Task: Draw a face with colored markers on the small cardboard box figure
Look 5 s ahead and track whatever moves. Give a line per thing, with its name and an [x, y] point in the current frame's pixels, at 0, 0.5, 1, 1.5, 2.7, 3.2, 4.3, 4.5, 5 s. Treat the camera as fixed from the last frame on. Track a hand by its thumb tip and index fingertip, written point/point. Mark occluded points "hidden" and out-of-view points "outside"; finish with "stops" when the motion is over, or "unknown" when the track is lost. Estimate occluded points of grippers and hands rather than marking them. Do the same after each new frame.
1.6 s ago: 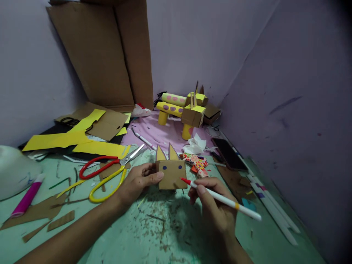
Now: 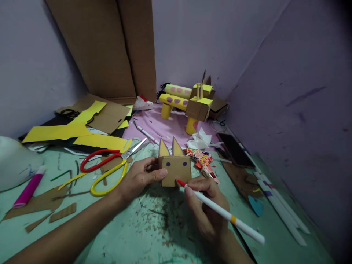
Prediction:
white marker with red and orange tips: [216, 208] [217, 207] [219, 204] [218, 204] [219, 203] [217, 210] [206, 209] [206, 209] [210, 208]
white marker cap: [251, 232] [252, 231] [255, 226] [252, 227] [255, 223] [249, 244] [232, 239] [232, 239] [237, 237]

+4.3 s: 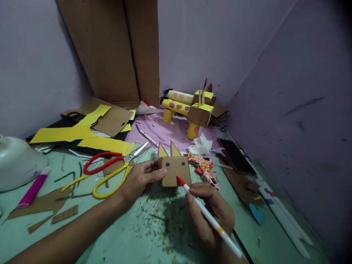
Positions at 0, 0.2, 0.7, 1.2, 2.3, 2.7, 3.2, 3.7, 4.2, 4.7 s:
white marker with red and orange tips: [207, 215] [207, 215] [211, 214] [213, 214] [213, 214] [214, 214] [214, 212] [225, 212] [218, 191] [218, 192]
white marker cap: [233, 246] [233, 246] [238, 245] [243, 244] [242, 244] [244, 243] [243, 240] [258, 243] [250, 200] [250, 203]
right hand: [191, 195]/[190, 197] [189, 197]/[188, 196] [193, 193]/[192, 195] [193, 194]/[193, 199] [195, 194]/[192, 198] [194, 195]/[193, 197] [193, 194]/[193, 196] [200, 189]/[199, 189] [195, 185]/[191, 182] [197, 184]/[191, 185]

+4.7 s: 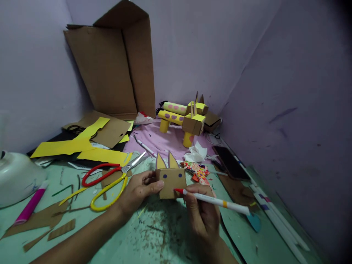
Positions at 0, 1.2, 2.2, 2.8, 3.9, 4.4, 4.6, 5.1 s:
small cardboard box head with ears: [172, 182] [172, 182] [172, 183] [172, 182] [168, 173] stops
white marker with red and orange tips: [210, 199] [211, 199] [211, 200] [219, 213] [184, 224] [170, 232] [170, 224] [182, 226]
white marker cap: [239, 208] [240, 207] [239, 207] [255, 234] [177, 191] [156, 204] [148, 193] [132, 175]
left hand: [166, 182]/[165, 176] [166, 182]/[165, 176] [166, 183]/[165, 176] [166, 182]/[165, 176] [153, 173]/[152, 167] [167, 197]/[160, 208] unknown
right hand: [191, 193]/[185, 193] [190, 192]/[185, 195] [188, 194]/[184, 196] [195, 199]/[189, 201] [183, 242]/[187, 254] [162, 234]/[181, 257] [164, 227]/[181, 249] [175, 222]/[185, 248]

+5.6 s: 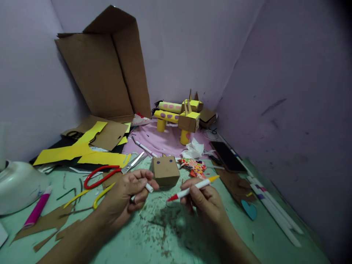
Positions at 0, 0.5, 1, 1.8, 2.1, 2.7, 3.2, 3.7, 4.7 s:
white marker with red and orange tips: [193, 188] [193, 199] [189, 200] [193, 184] [192, 189] [202, 177] [227, 199] [210, 201] [207, 207]
white marker cap: [149, 188] [152, 190] [158, 196] [181, 201] [183, 210] [210, 219] [247, 230] [236, 217] [233, 226]
left hand: [153, 182]/[150, 178] [154, 178]/[152, 180] [163, 185]/[162, 198] unknown
right hand: [189, 187]/[178, 191] [182, 197]/[176, 193] [177, 199]/[171, 196] [195, 171]/[188, 185] [192, 177]/[186, 192] [199, 174]/[187, 176] [225, 187]/[215, 170] [197, 185]/[187, 177] [183, 191]/[183, 192]

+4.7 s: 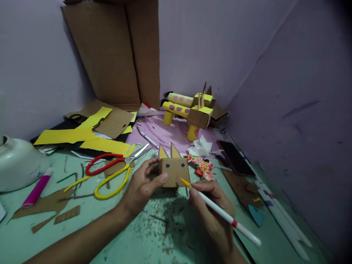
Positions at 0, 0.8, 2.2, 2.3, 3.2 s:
white marker with red and orange tips: [218, 210] [217, 214] [223, 212] [226, 208] [221, 208]
white marker cap: [249, 235] [248, 240] [256, 237] [259, 234] [255, 227]
left hand: [169, 172]/[160, 160] [170, 174]/[160, 160] [169, 175]/[159, 159] [167, 172]/[155, 156] [162, 172]/[168, 182]
right hand: [191, 189]/[191, 190] [189, 191]/[188, 196] [194, 188]/[194, 192] [198, 186]/[198, 189] [191, 190]/[193, 196]

